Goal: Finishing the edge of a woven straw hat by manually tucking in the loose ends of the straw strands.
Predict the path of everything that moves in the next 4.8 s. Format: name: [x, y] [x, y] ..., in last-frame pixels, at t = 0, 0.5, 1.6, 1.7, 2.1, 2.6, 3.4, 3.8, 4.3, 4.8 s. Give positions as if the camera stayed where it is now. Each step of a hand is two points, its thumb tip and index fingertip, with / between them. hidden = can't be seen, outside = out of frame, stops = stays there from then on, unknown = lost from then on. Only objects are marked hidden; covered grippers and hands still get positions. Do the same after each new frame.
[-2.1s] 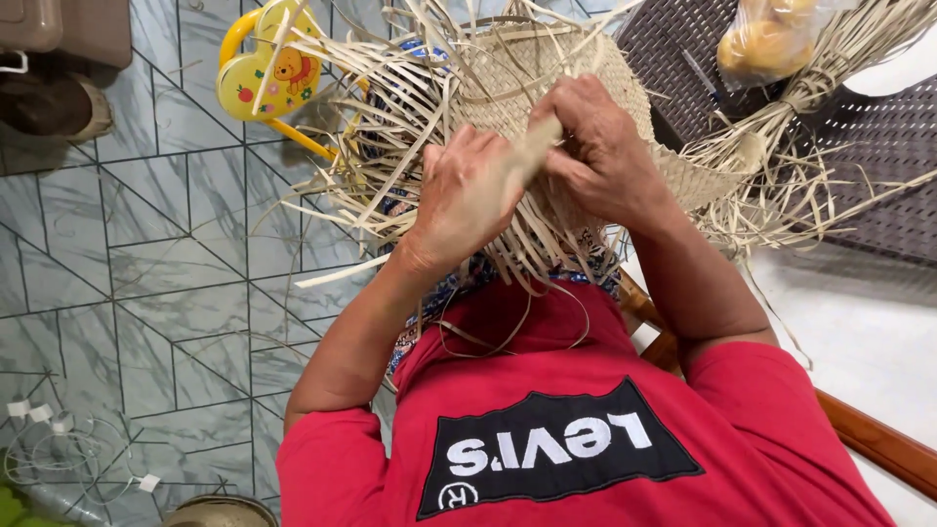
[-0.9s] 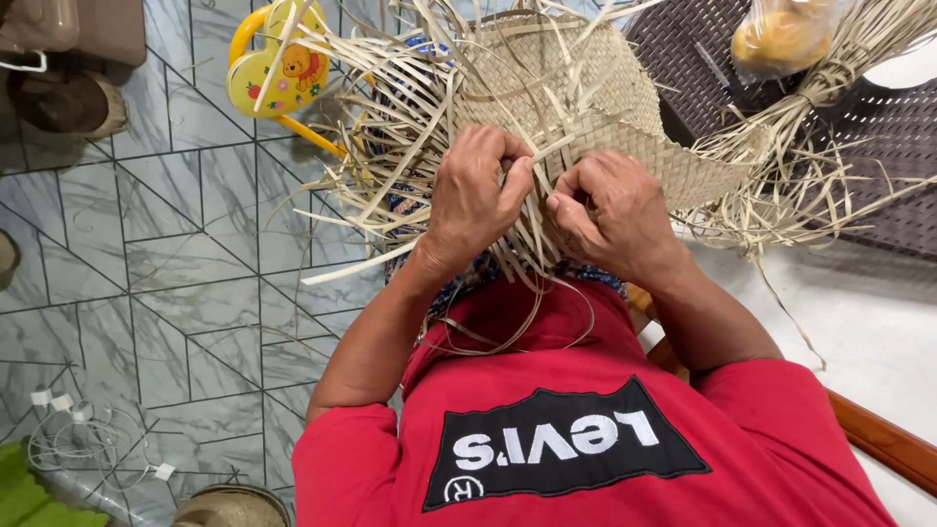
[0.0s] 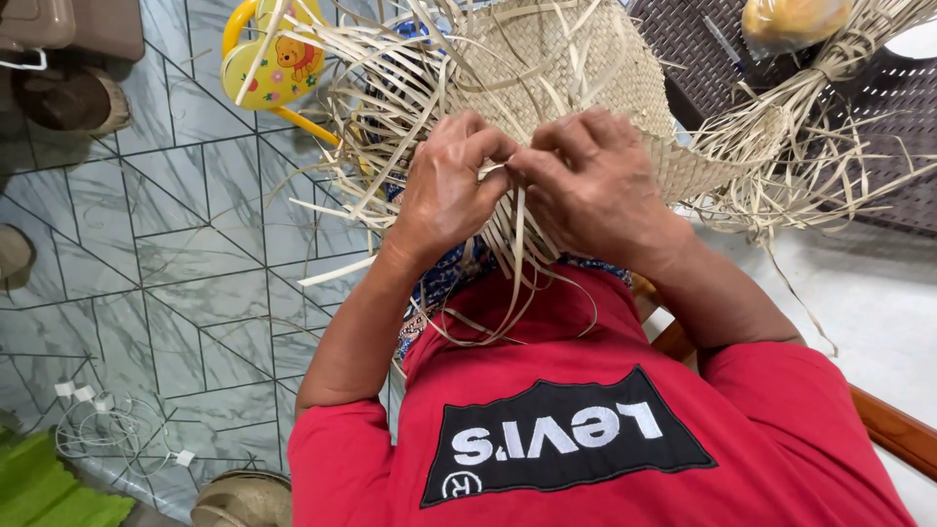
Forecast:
left hand: [512, 168]/[514, 163] [520, 166]/[510, 168] [519, 155]/[518, 154] [517, 155]/[511, 156] [510, 153]/[509, 157] [519, 152]/[515, 155] [538, 164]/[526, 166] [522, 163]/[516, 171] [523, 162]/[520, 170] [515, 146]/[505, 161]
right hand: [523, 179]/[516, 161] [521, 147]/[535, 138] [520, 129]/[529, 129] [521, 129]/[529, 131] [518, 177]/[517, 174] [540, 173]/[555, 164] [554, 149]/[551, 155] [636, 157]/[659, 118] [533, 155]/[538, 136] [528, 160]/[555, 150]

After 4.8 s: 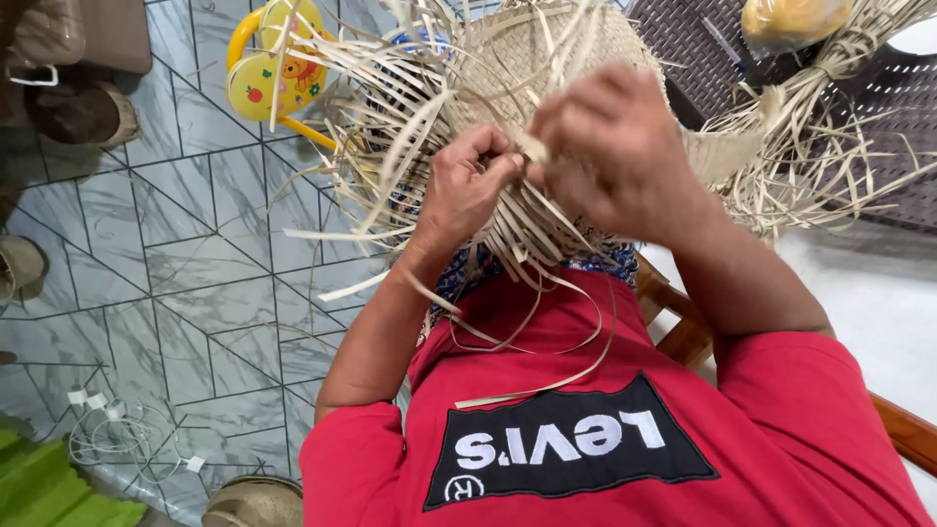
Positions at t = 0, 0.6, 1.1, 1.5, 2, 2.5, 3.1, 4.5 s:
left hand: [513, 154]/[504, 170] [530, 162]/[529, 167] [550, 173]/[547, 175] [556, 181]/[551, 176] [550, 186]/[535, 188] [552, 178]/[530, 188] [570, 168]/[568, 175] [571, 176]/[558, 168]
right hand: [525, 169]/[552, 158] [565, 227]/[576, 231] [558, 200]/[579, 209] [569, 202]/[577, 210] [568, 149]/[577, 143] [548, 138]/[566, 144] [567, 226]/[572, 221] [581, 141]/[587, 127]

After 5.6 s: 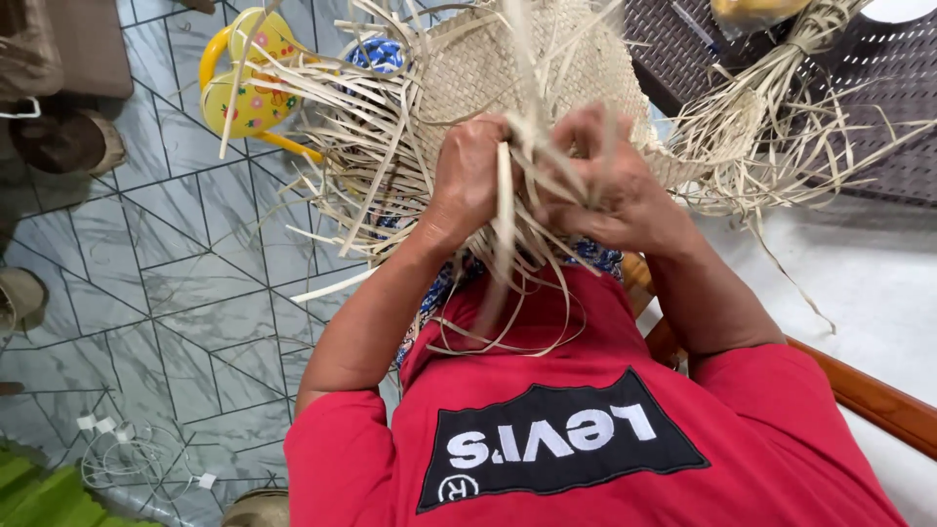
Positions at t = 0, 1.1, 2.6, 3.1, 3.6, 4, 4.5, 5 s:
unfinished woven straw hat: [518, 111] [529, 109] [509, 112] [508, 118] [506, 118] [507, 112] [502, 115] [496, 116]
left hand: [519, 155]/[519, 151] [534, 131]/[523, 136] [440, 132]/[417, 131] [501, 184]/[484, 173] [492, 166]/[493, 147] [426, 126]/[425, 93] [522, 162]/[528, 133] [536, 181]/[524, 62]

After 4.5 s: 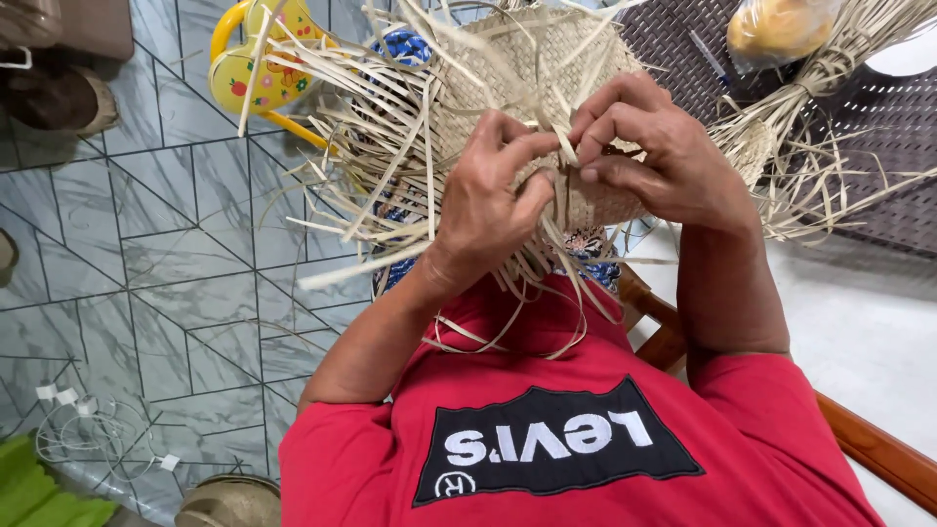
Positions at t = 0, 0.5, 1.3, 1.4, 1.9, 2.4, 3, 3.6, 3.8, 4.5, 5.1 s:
unfinished woven straw hat: [527, 120] [523, 121] [530, 115] [524, 120] [531, 119] [530, 121] [523, 122] [511, 119] stops
left hand: [541, 170]/[550, 141] [561, 190]/[566, 70] [19, 281]/[47, 288] [73, 255]/[10, 251] [535, 200]/[515, 194] [511, 198]/[497, 204] [506, 186]/[504, 186] [505, 170]/[499, 182] [516, 169]/[512, 178] [511, 181]/[517, 177] [501, 178]/[499, 175]
right hand: [578, 169]/[583, 166] [565, 159]/[580, 154] [556, 152]/[570, 145] [548, 161]/[560, 150] [598, 151]/[596, 137] [578, 169]/[582, 167] [558, 167]/[580, 164] [595, 142]/[619, 115] [583, 188]/[604, 182] [531, 195]/[546, 195] [528, 169]/[536, 157]

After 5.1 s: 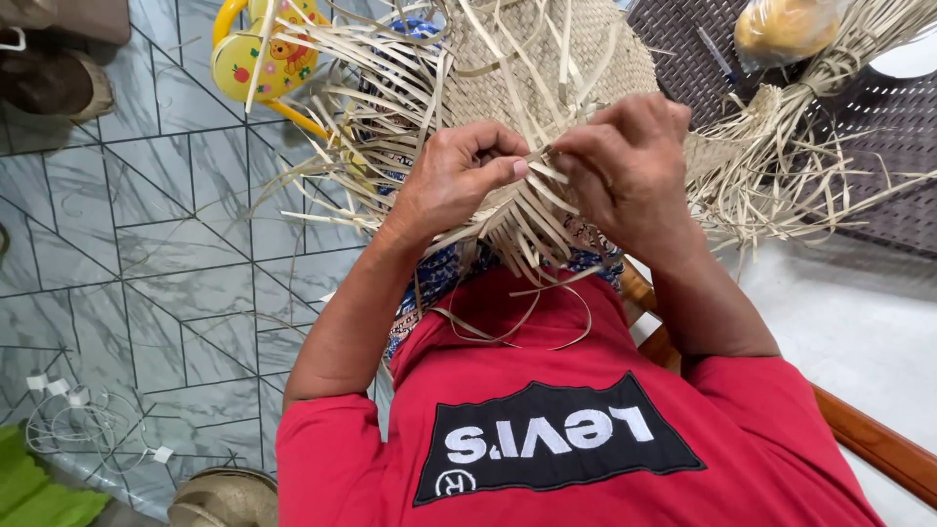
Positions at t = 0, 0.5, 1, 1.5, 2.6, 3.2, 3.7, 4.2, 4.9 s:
unfinished woven straw hat: [536, 111] [533, 111] [537, 111] [543, 109] [544, 112] [551, 115] stops
left hand: [526, 166]/[524, 163] [524, 161]/[518, 170] [522, 161]/[520, 167] [524, 147]/[522, 152] [552, 160]/[546, 165] [564, 170]/[548, 174] [546, 167]/[531, 178] [552, 162]/[533, 173] [540, 143]/[533, 149]
right hand: [554, 157]/[563, 144] [549, 151]/[549, 148] [532, 149]/[547, 135] [533, 197]/[543, 200] [566, 176]/[576, 189] [566, 152]/[575, 168] [549, 138]/[575, 127] [535, 127]/[573, 122] [562, 204]/[573, 146]

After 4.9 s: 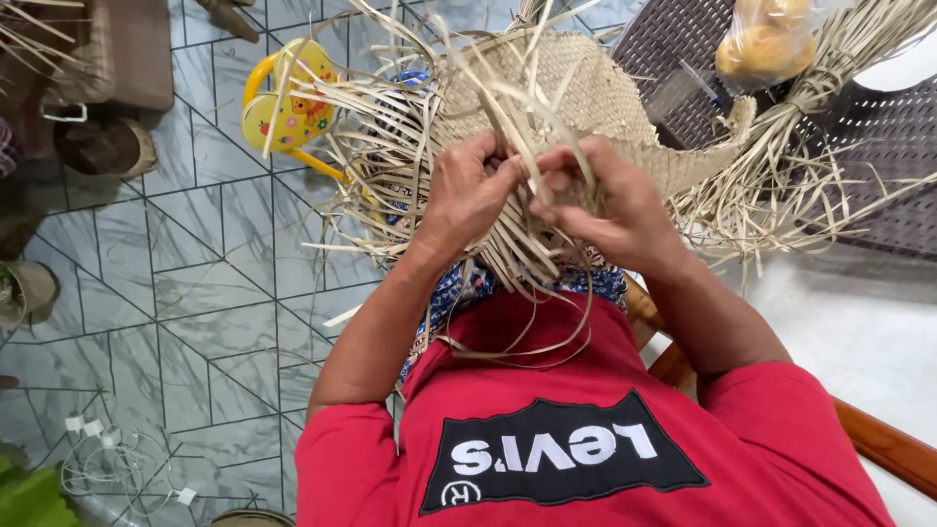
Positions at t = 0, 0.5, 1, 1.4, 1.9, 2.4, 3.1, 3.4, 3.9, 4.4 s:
left hand: [522, 164]/[518, 171] [527, 163]/[532, 169] [548, 177]/[534, 178] [541, 178]/[510, 194] [545, 169]/[514, 192] [539, 145]/[532, 167] [535, 148]/[537, 162] [550, 164]/[539, 172] [551, 173]/[548, 173] [555, 163]/[550, 160]
right hand: [542, 215]/[546, 162] [571, 201]/[571, 196] [553, 157]/[562, 170] [551, 145]/[560, 138] [514, 127]/[539, 120] [547, 193]/[562, 201] [561, 207]/[559, 219] [577, 169]/[584, 184] [595, 145]/[616, 139] [565, 146]/[555, 128]

